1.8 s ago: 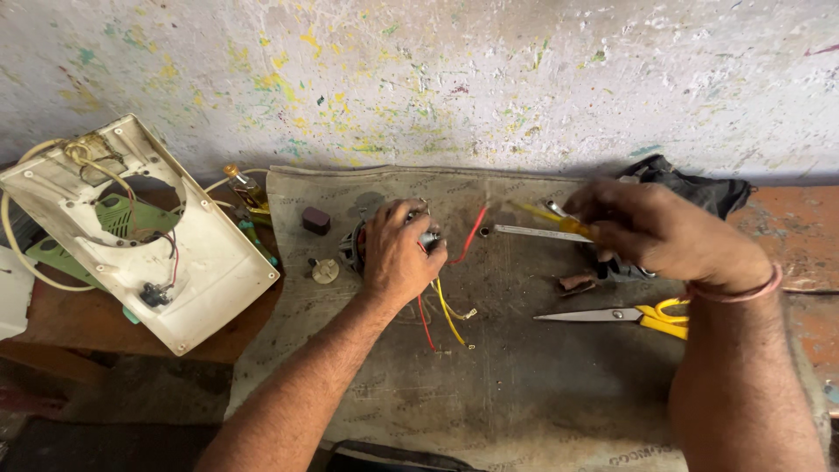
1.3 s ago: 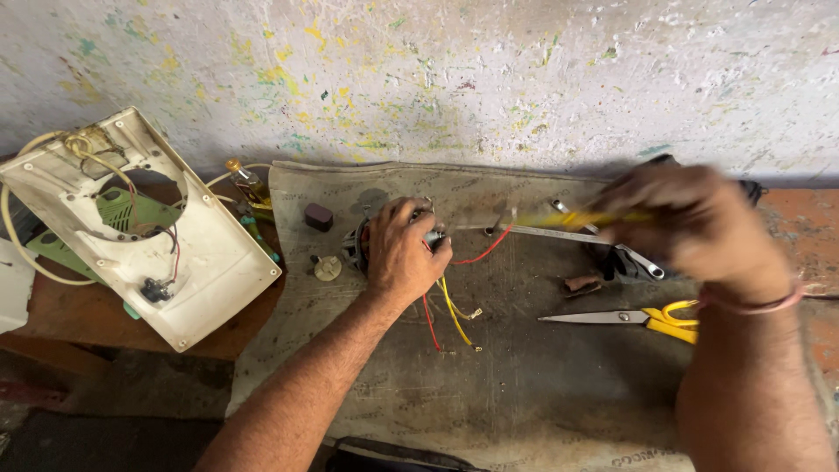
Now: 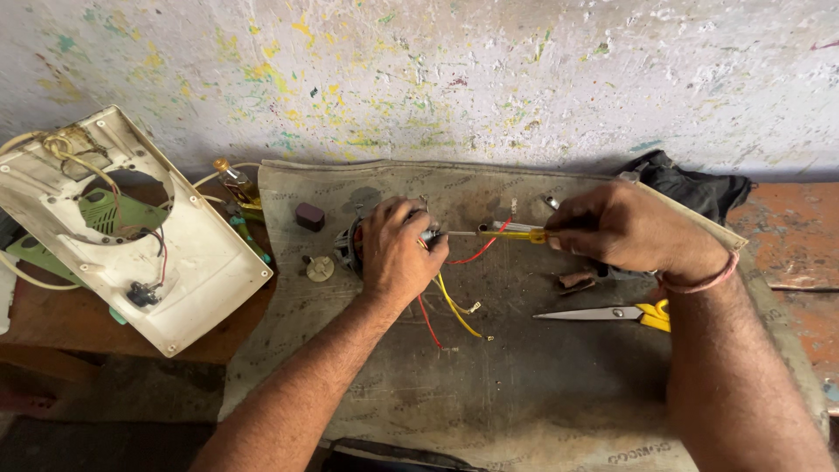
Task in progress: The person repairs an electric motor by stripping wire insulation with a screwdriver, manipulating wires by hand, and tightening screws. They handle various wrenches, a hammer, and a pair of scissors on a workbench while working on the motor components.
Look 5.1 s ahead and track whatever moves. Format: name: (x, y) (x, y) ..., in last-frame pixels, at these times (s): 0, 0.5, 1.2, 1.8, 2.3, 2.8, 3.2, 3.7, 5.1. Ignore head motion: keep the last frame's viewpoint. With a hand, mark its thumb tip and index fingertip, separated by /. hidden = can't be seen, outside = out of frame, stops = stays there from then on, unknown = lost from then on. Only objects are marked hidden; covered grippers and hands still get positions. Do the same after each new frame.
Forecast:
yellow-handled screwdriver: (527, 236) (525, 225) (523, 227) (560, 183) (568, 202) (595, 233) stops
silver offset ring wrench: (531, 228) (531, 228) (531, 228) (531, 228) (531, 228) (539, 238) (571, 216) (626, 176) (577, 223)
electric motor with coloured wires: (384, 243) (384, 243) (383, 243) (384, 243) (385, 243) (385, 244) (388, 245) (407, 247) (414, 249)
left hand: (443, 240)/(427, 224) (436, 239)/(431, 230) (436, 241)/(431, 229) (436, 239)/(429, 229) (438, 242)/(429, 228) (438, 244)/(430, 228) (447, 247)/(440, 230) (458, 253)/(465, 237) (471, 258)/(455, 218)
right hand: (555, 244)/(552, 231) (550, 233)/(546, 220) (554, 237)/(551, 227) (580, 196)/(575, 191) (582, 208)/(581, 195) (570, 243)/(554, 225) (589, 221)/(590, 206) (587, 191)/(593, 189) (537, 229)/(522, 230)

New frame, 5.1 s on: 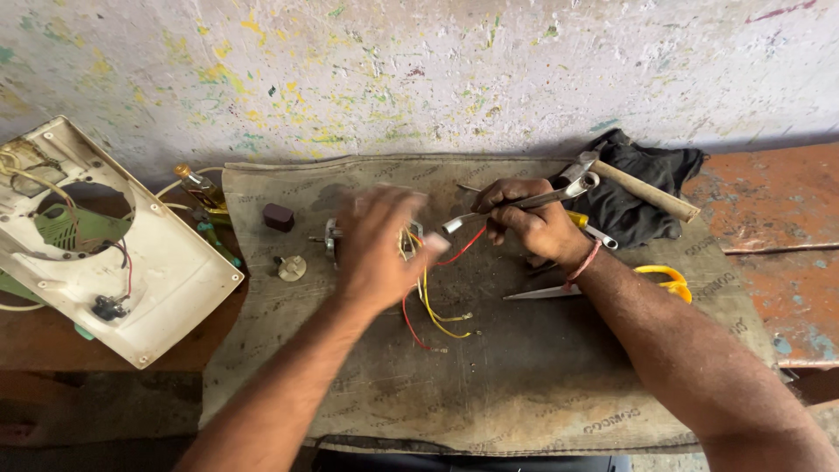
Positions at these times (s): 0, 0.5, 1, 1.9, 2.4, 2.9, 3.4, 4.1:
silver offset ring wrench: (527, 202) (518, 208) (512, 216) (504, 220) (487, 227) (484, 238) (474, 200) (474, 200)
left hand: (435, 245)/(416, 207) (322, 234)/(324, 238) (316, 219)/(310, 229) (315, 221)/(315, 258) (322, 228)/(327, 239) (325, 242)/(327, 235) (312, 242)/(316, 229) (311, 244)/(315, 232)
right hand: (497, 213)/(483, 214) (494, 221)/(482, 222) (490, 226)/(477, 226) (485, 228)/(469, 228) (487, 226)/(470, 210) (475, 218)/(467, 201) (444, 245)/(432, 232) (438, 250)/(433, 236)

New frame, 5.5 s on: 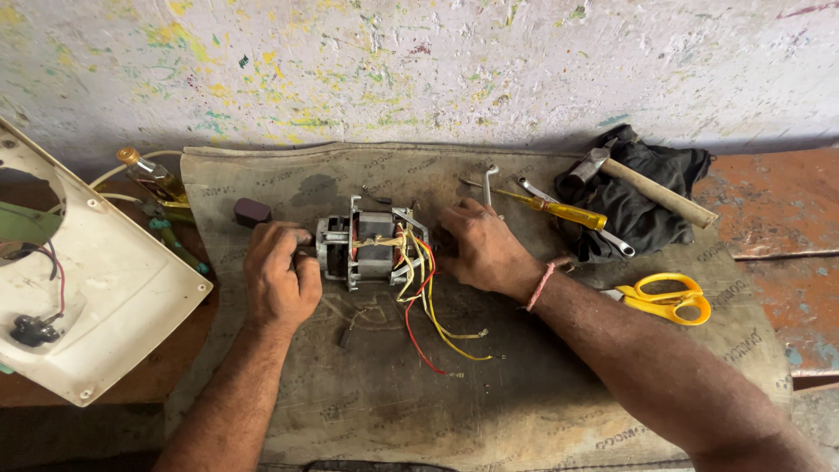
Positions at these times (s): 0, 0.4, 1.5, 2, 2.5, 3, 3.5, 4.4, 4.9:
electric motor with coloured wires: (372, 245) (373, 244) (375, 244) (379, 243) (382, 242) (360, 230) stops
small black motor fitting: (442, 244) (443, 244) (444, 245) (444, 245) (442, 246) (456, 219) (467, 215) stops
left hand: (299, 255)/(305, 241) (299, 253)/(305, 240) (294, 255)/(302, 241) (295, 255)/(302, 241) (293, 253)/(301, 240) (300, 239)/(297, 220) (456, 223)/(442, 203) (455, 215)/(453, 209) (451, 221)/(452, 207)
right hand: (443, 261)/(446, 232) (440, 257)/(449, 238) (443, 258)/(441, 242) (442, 258)/(436, 242) (439, 257)/(439, 242) (453, 237)/(454, 215) (462, 230)/(471, 203) (467, 222)/(476, 208) (471, 225)/(477, 210)

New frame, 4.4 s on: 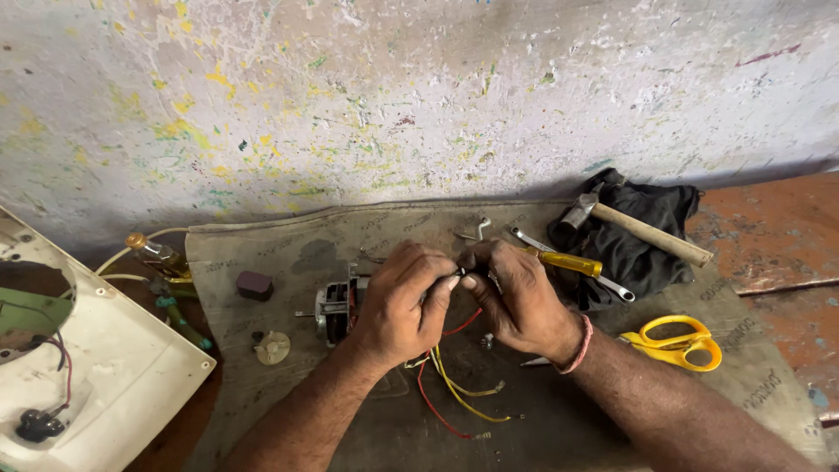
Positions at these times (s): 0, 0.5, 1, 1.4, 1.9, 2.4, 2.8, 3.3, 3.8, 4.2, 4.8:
yellow-handled screwdriver: (544, 257) (544, 257) (544, 257) (544, 257) (540, 255) (538, 254) (566, 215) (456, 248) (444, 263) stops
small black motor fitting: (464, 270) (461, 273) (467, 277) (463, 279) (453, 267) (397, 255) (348, 226) (326, 216) stops
left hand: (451, 277)/(448, 271) (448, 283)/(447, 270) (461, 288)/(459, 268) (462, 285)/(455, 274) (448, 278)/(443, 264) (400, 258)/(389, 246) (343, 234)/(351, 212) (314, 220)/(324, 206) (316, 220)/(327, 208) (318, 220)/(328, 205) (322, 223)/(333, 209)
right hand: (464, 281)/(472, 267) (468, 286)/(473, 270) (478, 279)/(481, 281) (476, 286)/(478, 284) (504, 237)/(505, 225) (560, 253)/(550, 244) (575, 217)/(582, 204) (484, 273)/(478, 240) (471, 282)/(461, 250) (469, 282)/(459, 281) (470, 283)/(469, 283)

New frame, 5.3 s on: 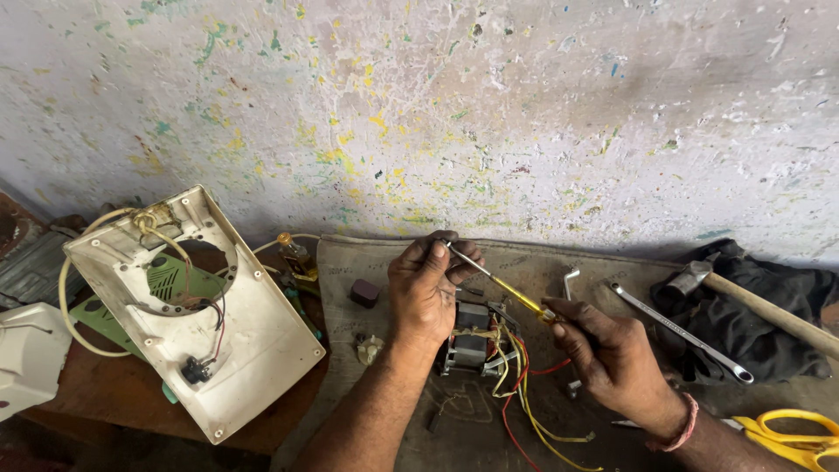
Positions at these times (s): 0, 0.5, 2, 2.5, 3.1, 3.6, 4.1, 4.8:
yellow-handled screwdriver: (535, 308) (575, 256) (627, 335) stops
small black motor fitting: (446, 243) (456, 256) (474, 255) (505, 280) (510, 290) (509, 297) (507, 305) (514, 300)
left hand: (440, 247)/(451, 239) (462, 257)/(464, 259) (481, 260)/(477, 247) (502, 286)/(505, 283) (503, 291)/(504, 292) (502, 295)/(506, 302) (499, 303)/(502, 308) (504, 292)/(506, 307)
right hand: (558, 329)/(548, 304) (596, 291)/(591, 276) (518, 266)/(513, 258) (517, 295)/(525, 274) (512, 302)/(519, 287) (510, 314)/(521, 293) (508, 322)/(517, 306) (515, 318)/(521, 294)

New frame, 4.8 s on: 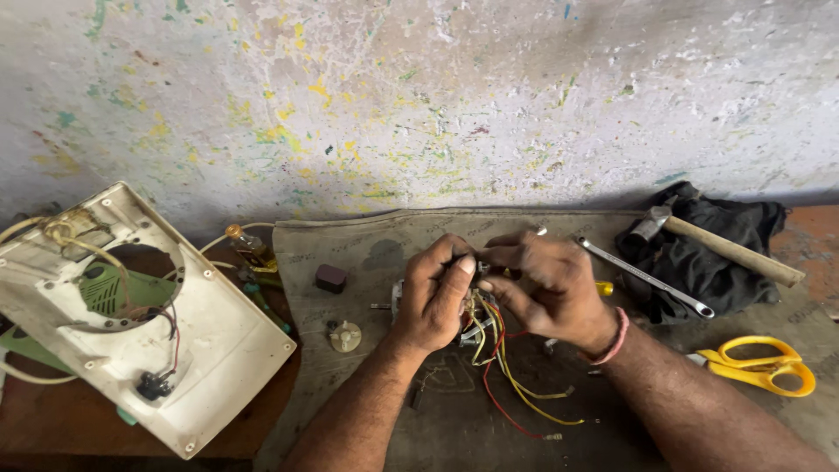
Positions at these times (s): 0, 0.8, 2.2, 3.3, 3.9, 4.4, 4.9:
yellow-handled screwdriver: (602, 287) (602, 287) (533, 278) (459, 244) (457, 239) (462, 241) (455, 248)
small black motor fitting: (480, 266) (478, 266) (390, 217) (342, 200) (344, 200) stops
left hand: (469, 260)/(472, 274) (469, 264)/(474, 275) (385, 223)/(388, 205) (337, 209)/(349, 191) (336, 206)/(352, 196) (341, 207)/(354, 197) (342, 205)/(356, 199)
right hand: (483, 285)/(487, 259) (481, 283)/(488, 266) (548, 279)/(549, 274) (494, 264)/(477, 240) (498, 263)/(476, 241) (488, 268)/(475, 243) (483, 273)/(473, 254)

